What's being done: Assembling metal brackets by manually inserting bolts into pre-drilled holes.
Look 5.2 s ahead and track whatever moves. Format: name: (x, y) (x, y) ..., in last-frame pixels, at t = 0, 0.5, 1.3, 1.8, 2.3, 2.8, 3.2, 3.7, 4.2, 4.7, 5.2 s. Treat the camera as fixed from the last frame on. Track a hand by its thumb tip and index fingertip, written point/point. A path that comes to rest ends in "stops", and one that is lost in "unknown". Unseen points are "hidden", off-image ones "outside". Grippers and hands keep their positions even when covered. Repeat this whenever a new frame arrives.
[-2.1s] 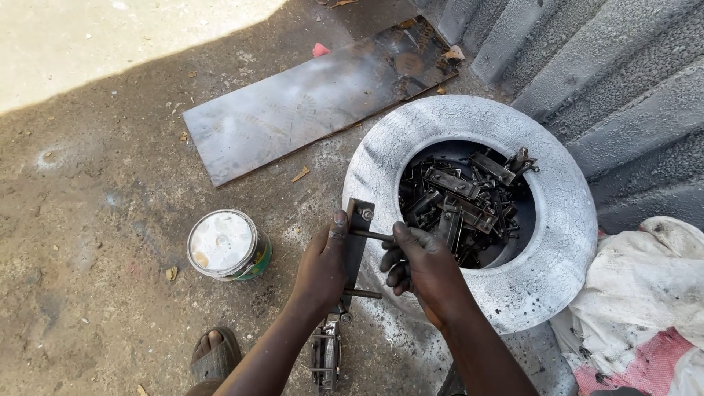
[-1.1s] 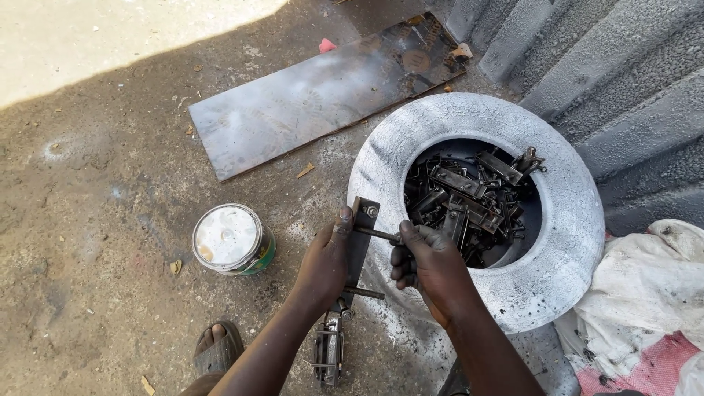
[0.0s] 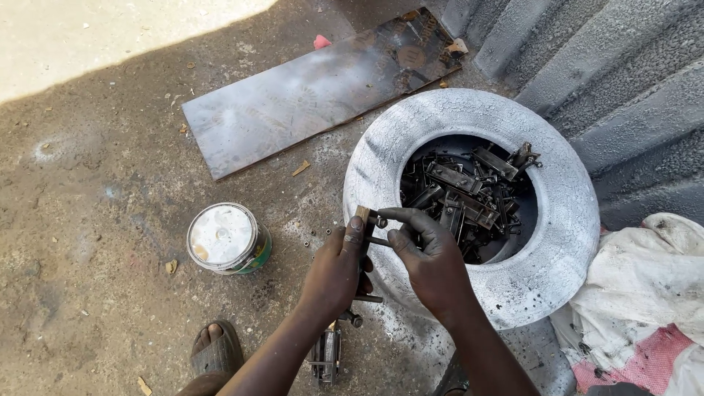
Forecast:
small hex nut: (382, 221) (394, 231) (390, 228) (388, 226) (387, 224) hidden hidden hidden hidden hidden hidden
left hand: (359, 215)/(368, 251) (369, 226)/(368, 260) (366, 222)/(366, 258) (365, 219)/(367, 254) (362, 218)/(365, 252) (363, 216)/(365, 251) (360, 218)/(360, 249) (363, 223)/(361, 255) (367, 223)/(354, 253) (366, 220)/(350, 247) (362, 216)/(351, 242)
right hand: (388, 225)/(379, 212) (380, 240)/(396, 225) (391, 242)/(398, 218) (383, 231)/(400, 236) (384, 239)/(388, 224) (385, 230)/(388, 223) (386, 229)/(389, 226) (386, 230)/(398, 238) (376, 244)/(389, 234) (386, 232)/(385, 234) (384, 228)/(382, 230)

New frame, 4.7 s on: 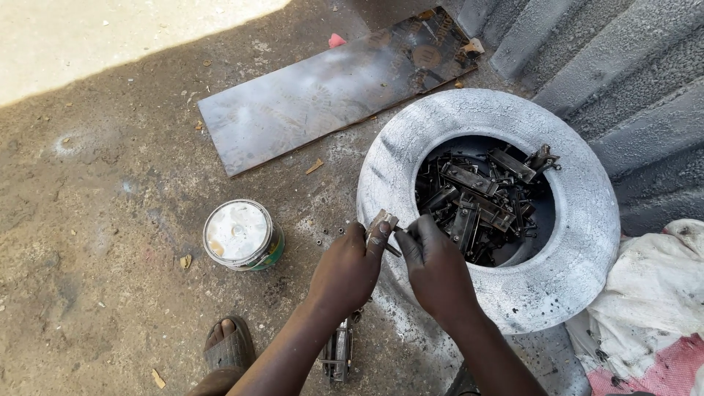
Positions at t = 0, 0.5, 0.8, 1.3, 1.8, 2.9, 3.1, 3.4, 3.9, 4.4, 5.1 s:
dark metal bracket with bolts: (371, 262) (371, 256) (375, 255) (377, 258) (374, 254) (376, 258) (378, 259) (380, 258) (378, 256) (387, 256) (335, 228)
small hex nut: hidden hidden hidden hidden (399, 224) (403, 220) (405, 220) (407, 220) (412, 221) (327, 251) (189, 299)
left hand: (389, 220)/(369, 246) (384, 216)/(371, 242) (378, 222)/(371, 248) (381, 227)/(376, 252) (379, 222)/(373, 248) (392, 222)/(379, 243) (393, 222)/(381, 244) (393, 222)/(383, 245) (391, 220)/(381, 241) (403, 219)/(390, 239) (311, 188)/(330, 211)
right hand: (407, 233)/(404, 235) (406, 229)/(403, 230) (402, 223)/(405, 248) (404, 231)/(411, 234) (396, 232)/(404, 221) (409, 226)/(409, 226) (410, 218)/(407, 226) (409, 220)/(405, 225) (411, 224)/(416, 214) (427, 213)/(417, 230) (367, 252)/(373, 266)

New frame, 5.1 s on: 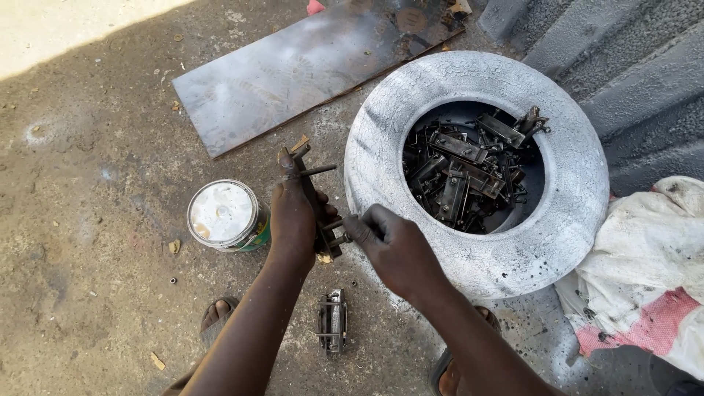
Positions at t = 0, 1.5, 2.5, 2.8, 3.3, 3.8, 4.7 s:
dark metal bracket with bolts: (316, 200) (319, 199) (325, 198) (329, 201) (332, 206) (325, 236) hidden
left hand: (286, 159)/(310, 183) (286, 162)/(315, 184) (289, 164)/(324, 197) (291, 165)/(325, 195) (313, 168)/(334, 190) (323, 217)/(305, 218) (305, 176)/(276, 46)
right hand: (348, 222)/(356, 237) (347, 225)/(348, 222) (349, 223)/(369, 235) (357, 242)/(352, 239) (385, 209)/(378, 214) (411, 198)/(404, 204) (626, 53)/(630, 62)

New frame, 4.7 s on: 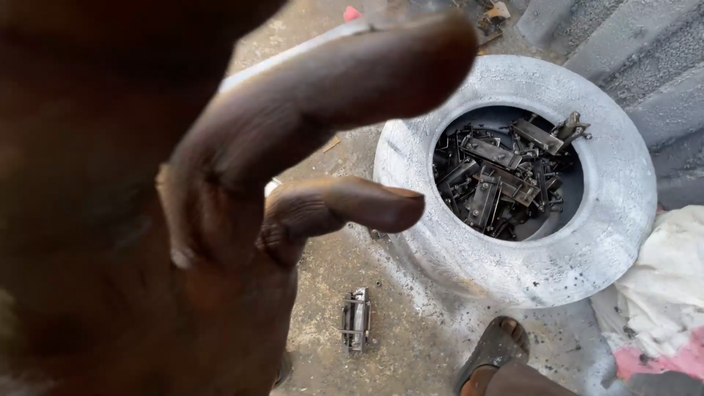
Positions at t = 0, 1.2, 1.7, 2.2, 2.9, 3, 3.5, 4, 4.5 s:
left hand: (359, 159)/(334, 51) (329, 178)/(311, 129) (310, 114)/(288, 79) (314, 290)/(317, 299) (221, 271)/(222, 269) (216, 271)/(212, 268) (250, 267)/(240, 270) (336, 228)/(329, 229) (358, 299)/(345, 309)

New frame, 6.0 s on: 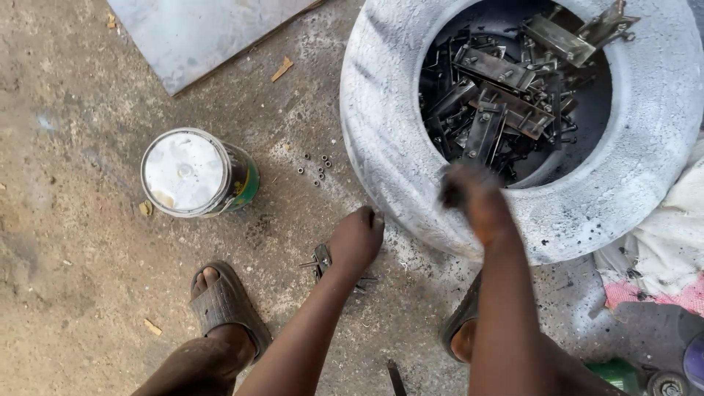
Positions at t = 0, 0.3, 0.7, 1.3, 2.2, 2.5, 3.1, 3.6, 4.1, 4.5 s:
steel angle bracket with bolts and nuts: (485, 134) (474, 140) (490, 74) (390, 241) (342, 182) (329, 179) (315, 171) (300, 163) (310, 166) (309, 165)
left hand: (379, 219)/(375, 222) (411, 213)/(409, 215) (416, 139)/(411, 139) (340, 204)/(418, 219) (280, 125)/(344, 155) (271, 119)/(339, 152) (244, 113)/(341, 156) (216, 103)/(316, 129) (240, 108)/(317, 131) (235, 109)/(318, 139)
right hand: (452, 167)/(443, 170) (482, 145)/(496, 143) (509, 75)/(503, 73) (413, 278)/(408, 235) (410, 243)/(402, 219) (385, 231)/(383, 221) (372, 206)/(373, 239) (372, 233)/(361, 211) (378, 203)/(374, 208) (382, 189)/(369, 225)

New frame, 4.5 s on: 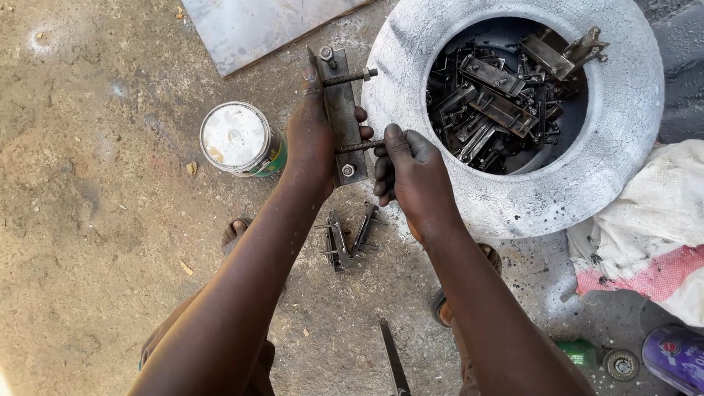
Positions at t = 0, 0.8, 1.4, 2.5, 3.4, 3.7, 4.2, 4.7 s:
left hand: (308, 70)/(351, 97) (314, 78)/(352, 98) (332, 77)/(359, 96) (335, 83)/(349, 91) (335, 90)/(340, 99) (329, 93)/(326, 110) (342, 95)/(343, 108) (340, 96)/(335, 106)
right hand: (388, 128)/(377, 154) (394, 126)/(384, 137) (404, 145)/(401, 134) (364, 144)/(375, 129) (384, 153)/(377, 134) (378, 153)/(376, 152) (363, 150)/(381, 166) (377, 167)/(362, 153)

